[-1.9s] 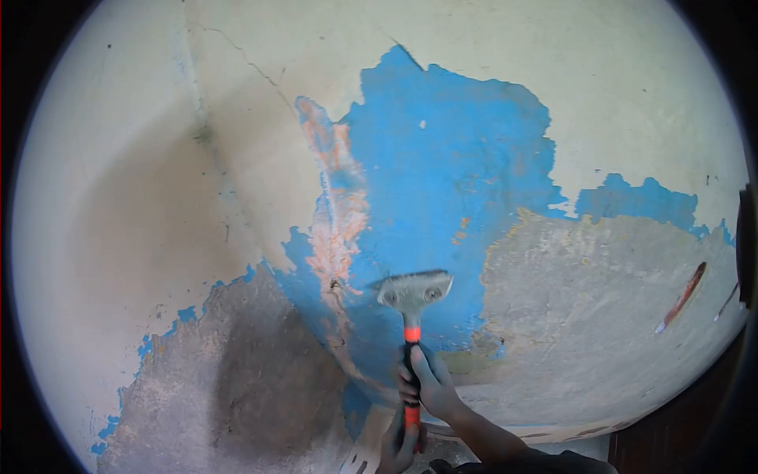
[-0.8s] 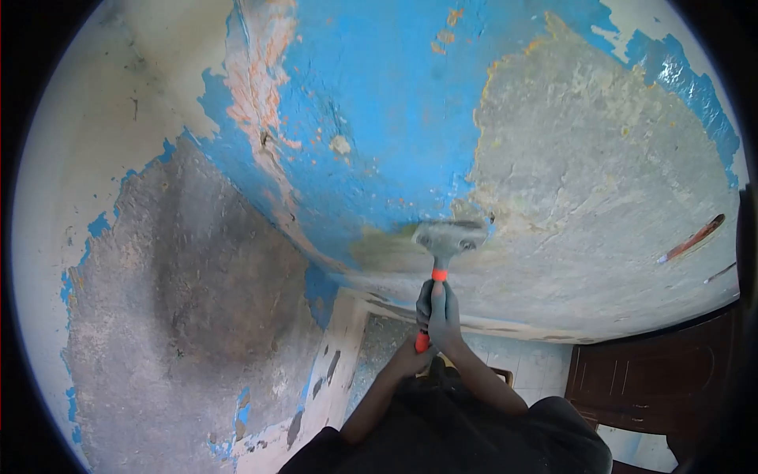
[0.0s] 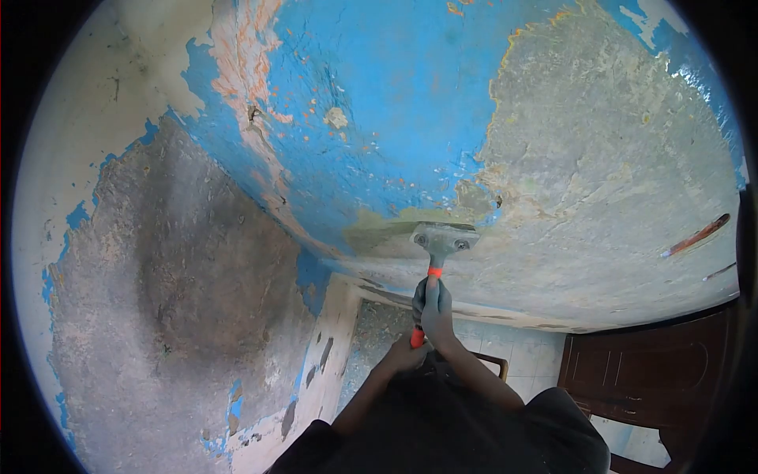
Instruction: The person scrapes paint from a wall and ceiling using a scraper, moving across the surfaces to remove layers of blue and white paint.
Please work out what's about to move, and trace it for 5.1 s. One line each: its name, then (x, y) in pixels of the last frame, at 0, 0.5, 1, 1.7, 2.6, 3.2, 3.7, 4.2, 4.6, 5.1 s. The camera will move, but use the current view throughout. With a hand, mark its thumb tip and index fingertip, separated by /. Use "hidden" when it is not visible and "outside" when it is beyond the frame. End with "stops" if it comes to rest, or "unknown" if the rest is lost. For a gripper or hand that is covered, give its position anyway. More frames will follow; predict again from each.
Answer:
paint scraper with orange and black handle: (435, 273) (449, 251) (431, 268) (418, 270) (413, 264) (408, 267) (406, 265) (409, 255) stops
left hand: (431, 336)/(429, 335) (428, 333)/(423, 334) (431, 339)/(425, 344) (427, 339)/(421, 343) (419, 337)/(413, 343) (415, 336)/(409, 340) (412, 341)/(404, 344) stops
right hand: (432, 277)/(423, 295) (444, 257)/(430, 280) (425, 271)/(417, 293) (410, 269)/(408, 292) (397, 267)/(396, 289) (396, 268)/(396, 291) (391, 267)/(390, 290) (391, 262)/(391, 287) stops

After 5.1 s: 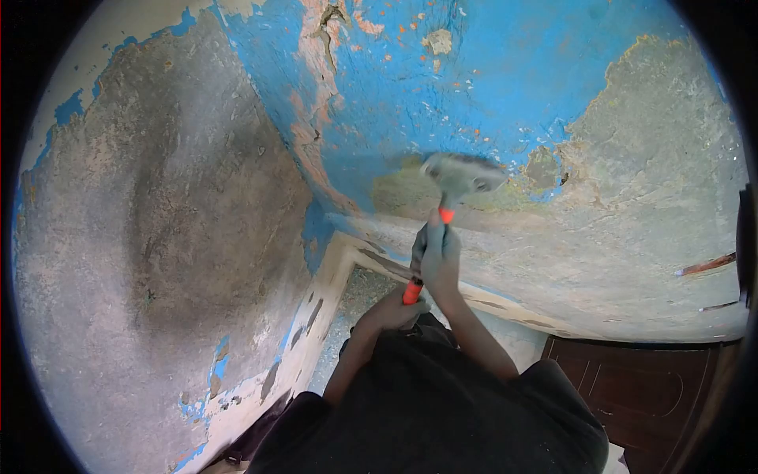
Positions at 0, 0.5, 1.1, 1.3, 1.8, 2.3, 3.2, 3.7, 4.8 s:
paint scraper with orange and black handle: (447, 216) (433, 229) (434, 232) (437, 228) (436, 218) (442, 216) (464, 230) (461, 233) (587, 206)
left hand: (427, 307)/(418, 309) (422, 311)/(416, 312) (420, 316)/(410, 317) (425, 316)/(416, 317) (425, 309)/(415, 314) (422, 297)/(413, 304) (438, 318)/(426, 325) (440, 315)/(429, 320) (544, 302)/(544, 334)
right hand: (434, 217)/(427, 247) (423, 226)/(419, 253) (426, 229)/(420, 258) (427, 226)/(422, 255) (424, 222)/(423, 249) (419, 215)/(423, 242) (466, 224)/(449, 252) (461, 222)/(449, 252) (608, 207)/(581, 239)

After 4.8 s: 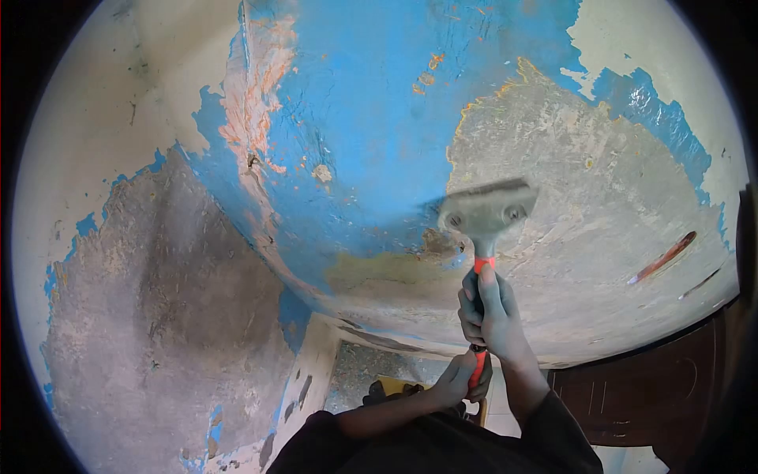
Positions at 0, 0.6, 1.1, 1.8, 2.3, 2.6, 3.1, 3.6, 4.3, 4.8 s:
paint scraper with orange and black handle: (486, 263) (488, 249) (487, 248) (476, 238) (464, 220) (463, 216) (481, 242) (474, 209) (486, 223) (489, 223)
left hand: (468, 352)/(481, 378) (470, 355)/(493, 387) (467, 352)/(491, 384) (451, 357)/(477, 396) (450, 348)/(479, 390) (446, 346)/(477, 387) (446, 370)/(474, 414) (439, 356)/(472, 401) (455, 365)/(485, 409) (454, 364)/(481, 406)
right hand: (486, 265)/(471, 297) (487, 254)/(480, 290) (481, 250)/(477, 286) (483, 247)/(468, 287) (487, 226)/(466, 274) (483, 228)/(465, 274) (491, 250)/(471, 293) (481, 221)/(464, 271) (494, 233)/(477, 281) (495, 224)/(476, 274)

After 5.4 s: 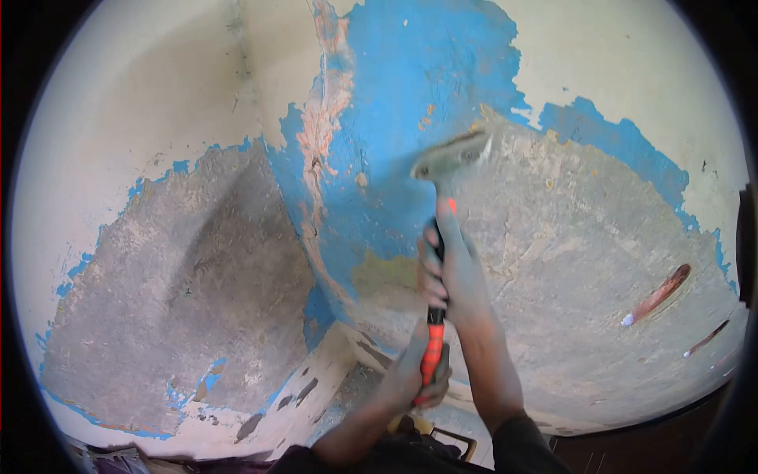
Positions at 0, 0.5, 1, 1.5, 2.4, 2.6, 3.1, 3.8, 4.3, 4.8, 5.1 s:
paint scraper with orange and black handle: (449, 204) (438, 177) (449, 222) (442, 165) (450, 196) (452, 204) (455, 205) (447, 167) (438, 260) (468, 255) (483, 256)
left hand: (412, 322)/(435, 375) (405, 308)/(427, 364) (418, 334)/(434, 387) (404, 298)/(423, 351) (402, 343)/(406, 314) (407, 342)/(407, 311) (413, 348)/(415, 314) (405, 327)/(411, 298) (426, 364)/(442, 383) (462, 329)/(478, 355) (496, 327)/(512, 350)
right hand: (447, 201)/(435, 242) (436, 182)/(423, 223) (445, 213)/(433, 251) (442, 173)/(427, 216) (445, 190)/(428, 229) (447, 199)/(431, 240) (450, 194)/(437, 239) (440, 161)/(429, 208) (442, 275)/(423, 293) (495, 364)/(469, 360) (509, 395)/(507, 385)

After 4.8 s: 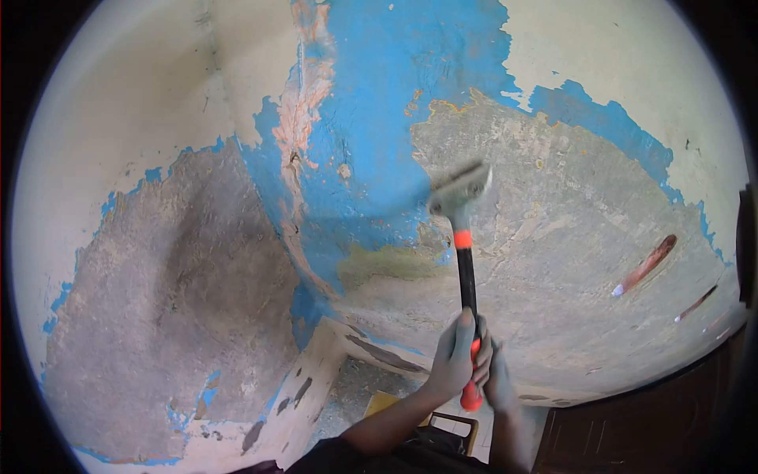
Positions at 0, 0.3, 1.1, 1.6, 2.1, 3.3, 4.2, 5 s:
paint scraper with orange and black handle: (462, 239) (475, 239) (472, 239) (467, 237) (470, 233) (461, 243) (457, 232) (448, 219)
left hand: (465, 315)/(482, 338) (497, 309)/(514, 330) (493, 228)/(477, 262) (490, 220)/(473, 254) (495, 219)/(480, 255) (485, 236)/(460, 267) (485, 222)/(464, 254) (477, 208)/(463, 239)
right hand: (497, 345)/(468, 343) (514, 373)/(510, 364) (515, 374)/(531, 345) (516, 368)/(532, 342) (525, 375)/(541, 351) (492, 384)/(493, 377) (518, 365)/(518, 354) (520, 353)/(512, 348)

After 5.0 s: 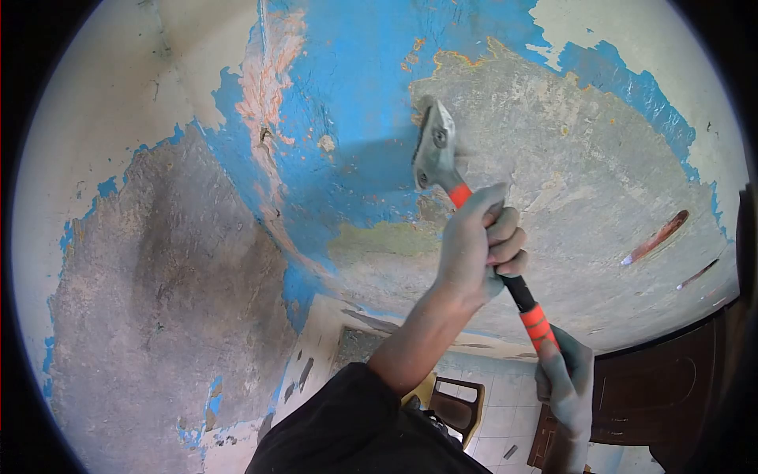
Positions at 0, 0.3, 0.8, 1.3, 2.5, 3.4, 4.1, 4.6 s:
paint scraper with orange and black handle: (461, 196) (477, 200) (475, 198) (482, 205) (497, 222) (476, 229) (482, 222) (475, 221)
left hand: (499, 183)/(483, 221) (517, 193)/(496, 229) (514, 191)/(494, 227) (523, 200)/(500, 234) (528, 211)/(512, 246) (512, 216)/(488, 250) (520, 214)/(497, 247) (513, 212)/(492, 246)
right hand: (547, 344)/(534, 334) (549, 352)/(537, 343) (545, 346)/(528, 347) (546, 344)/(534, 337) (561, 355)/(552, 347) (543, 359)/(543, 345) (554, 353)/(552, 340) (547, 351)/(547, 337)

